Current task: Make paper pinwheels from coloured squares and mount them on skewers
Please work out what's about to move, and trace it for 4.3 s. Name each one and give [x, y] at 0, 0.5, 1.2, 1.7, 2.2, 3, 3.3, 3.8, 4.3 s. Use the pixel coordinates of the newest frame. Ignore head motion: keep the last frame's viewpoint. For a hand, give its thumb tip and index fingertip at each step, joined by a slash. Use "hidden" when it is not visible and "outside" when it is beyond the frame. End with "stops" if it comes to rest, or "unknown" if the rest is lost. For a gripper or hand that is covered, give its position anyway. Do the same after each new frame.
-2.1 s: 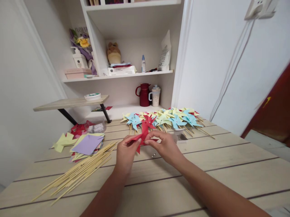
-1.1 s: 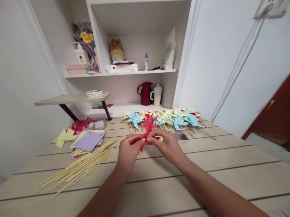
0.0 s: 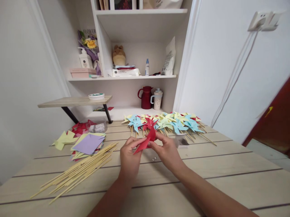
red paper pinwheel: [147, 140] [147, 141] [144, 137] [148, 141] [148, 138] [148, 146] [146, 148] [149, 148] [159, 137]
left hand: [145, 144]/[147, 138] [144, 145]/[147, 139] [143, 140]/[139, 130] [146, 143]/[146, 134] [145, 141]/[144, 134] [144, 144]/[144, 142] [142, 144]/[145, 143] [144, 145]/[147, 143] [137, 141]/[139, 142]
right hand: [147, 142]/[146, 138] [148, 140]/[146, 140] [147, 139]/[144, 135] [148, 141]/[145, 140] [152, 135]/[147, 136] [154, 141]/[150, 144] [153, 143]/[149, 145] [156, 142]/[151, 144] [159, 138]/[158, 137]

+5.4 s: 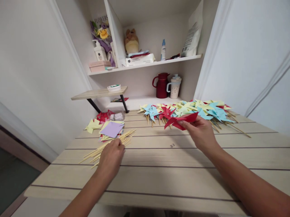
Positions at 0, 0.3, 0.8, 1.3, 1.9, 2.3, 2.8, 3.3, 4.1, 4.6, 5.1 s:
red paper pinwheel: [179, 121] [179, 122] [178, 123] [172, 119] [175, 114] [175, 114] [178, 113] [179, 113] [172, 137] [176, 139] [175, 138]
wooden skewer: hidden hidden [124, 152] [138, 147] [161, 137] [165, 137] [165, 136] [166, 138] [151, 125] [162, 130] [162, 129]
right hand: [179, 121]/[180, 119] [178, 121]/[179, 120] [177, 123]/[177, 121] [175, 121]/[176, 118] [176, 117]/[178, 118] [176, 117]/[178, 118] [180, 116]/[182, 117] [181, 115]/[182, 116] [176, 134]/[173, 132] [180, 135]/[177, 134] [180, 133]/[179, 133]

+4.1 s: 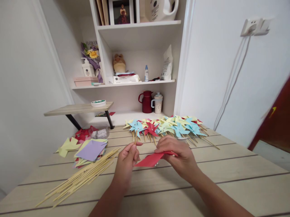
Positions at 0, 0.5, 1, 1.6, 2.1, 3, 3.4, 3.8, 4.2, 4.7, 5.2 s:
wooden skewer: [135, 144] [146, 150] [145, 148] [147, 150] [146, 150] [146, 150] [147, 150] [149, 151] stops
left hand: [136, 143]/[141, 145] [146, 153]/[149, 153] [143, 153]/[146, 152] [139, 155]/[147, 151] [141, 155]/[145, 150] [138, 155]/[149, 151] [139, 155]/[148, 152] [141, 156]/[149, 154] stops
right hand: [157, 154]/[154, 153] [161, 156]/[158, 155] [161, 153]/[159, 154] [161, 152]/[160, 152] [162, 153]/[159, 153] [160, 153]/[159, 153] [161, 153]/[160, 152] stops

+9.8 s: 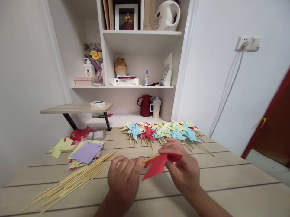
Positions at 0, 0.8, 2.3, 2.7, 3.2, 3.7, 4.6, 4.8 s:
red paper pinwheel: [159, 162] [130, 140] [129, 133] [125, 132] [128, 127] [180, 118] [184, 135] [184, 135]
wooden skewer: [147, 160] [128, 164] [135, 159] [135, 156] [138, 147] [190, 138] [196, 149] [198, 151]
left hand: [140, 164]/[144, 159] [133, 152]/[133, 152] [135, 149]/[140, 153] [137, 149]/[140, 152] [137, 149]/[139, 149] [137, 151]/[137, 157] [142, 159]/[142, 163] [142, 161]/[142, 164]
right hand: [161, 155]/[160, 154] [148, 154]/[146, 154] [137, 168]/[138, 176] [138, 168]/[138, 171] [142, 159]/[143, 163] [192, 145]/[194, 150] unknown

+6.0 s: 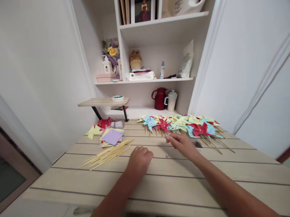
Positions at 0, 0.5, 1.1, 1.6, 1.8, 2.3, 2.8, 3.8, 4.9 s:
purple paper square: [112, 136] [112, 136] [116, 137] [115, 133] [113, 125] [168, 136] [169, 133] [175, 137] [172, 140]
left hand: [151, 156]/[152, 158] [111, 142]/[117, 139] [115, 144]/[118, 140] [109, 134]/[111, 135] [105, 127]/[107, 127] [159, 136]/[160, 137] [157, 135]/[158, 138] [136, 131]/[144, 131] [161, 138]/[167, 138]
right hand: [167, 138]/[169, 146] [171, 139]/[173, 146] [170, 140]/[172, 148] [169, 142]/[172, 150] [171, 138]/[172, 147] [173, 133]/[161, 140] [179, 129]/[167, 135] [177, 137]/[181, 123] [174, 139]/[176, 126]

